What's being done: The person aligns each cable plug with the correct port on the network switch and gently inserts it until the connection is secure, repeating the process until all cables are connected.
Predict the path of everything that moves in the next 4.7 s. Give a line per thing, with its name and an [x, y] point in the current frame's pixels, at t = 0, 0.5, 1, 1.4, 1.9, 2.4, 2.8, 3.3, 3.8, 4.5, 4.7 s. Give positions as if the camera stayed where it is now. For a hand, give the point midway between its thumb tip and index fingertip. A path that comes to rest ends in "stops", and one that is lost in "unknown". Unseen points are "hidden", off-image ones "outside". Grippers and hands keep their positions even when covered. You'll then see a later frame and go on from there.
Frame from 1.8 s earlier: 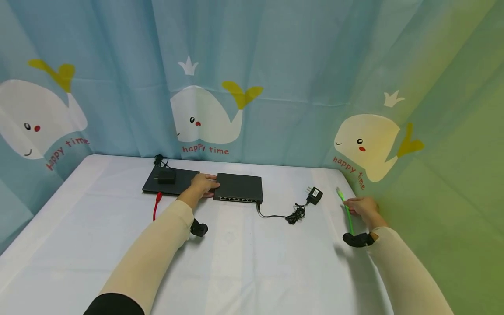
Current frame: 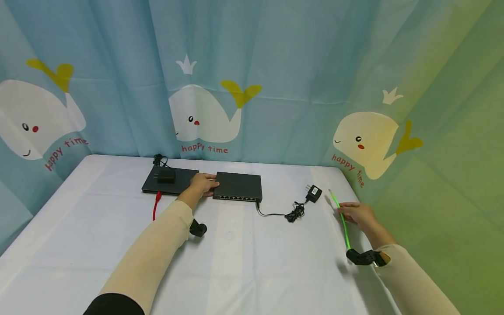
green ethernet cable: [344, 225] [341, 228] [337, 231] [332, 234] [324, 238] [314, 240] [306, 241] [297, 244] [287, 246] [272, 246] [267, 245]
right hand: [345, 209] [340, 210] [335, 212] [330, 213] [322, 215] [312, 216] [305, 217] [297, 220] [288, 221] [275, 221] [270, 221]

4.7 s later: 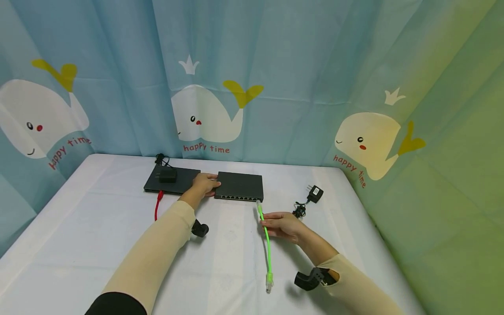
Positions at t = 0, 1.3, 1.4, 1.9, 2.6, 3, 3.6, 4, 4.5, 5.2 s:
green ethernet cable: [269, 245] [249, 242] [248, 242] [246, 240] [245, 239] stops
right hand: [271, 221] [253, 219] [252, 218] [251, 217] [250, 215] [251, 211] [250, 207] stops

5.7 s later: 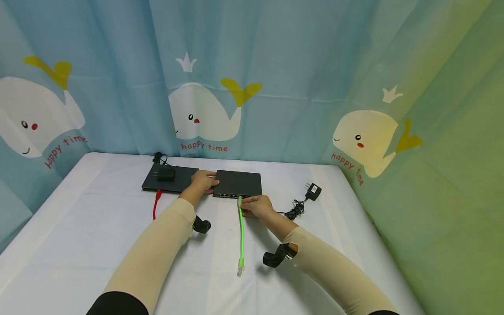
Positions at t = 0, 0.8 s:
right hand: [250, 205] [266, 184]

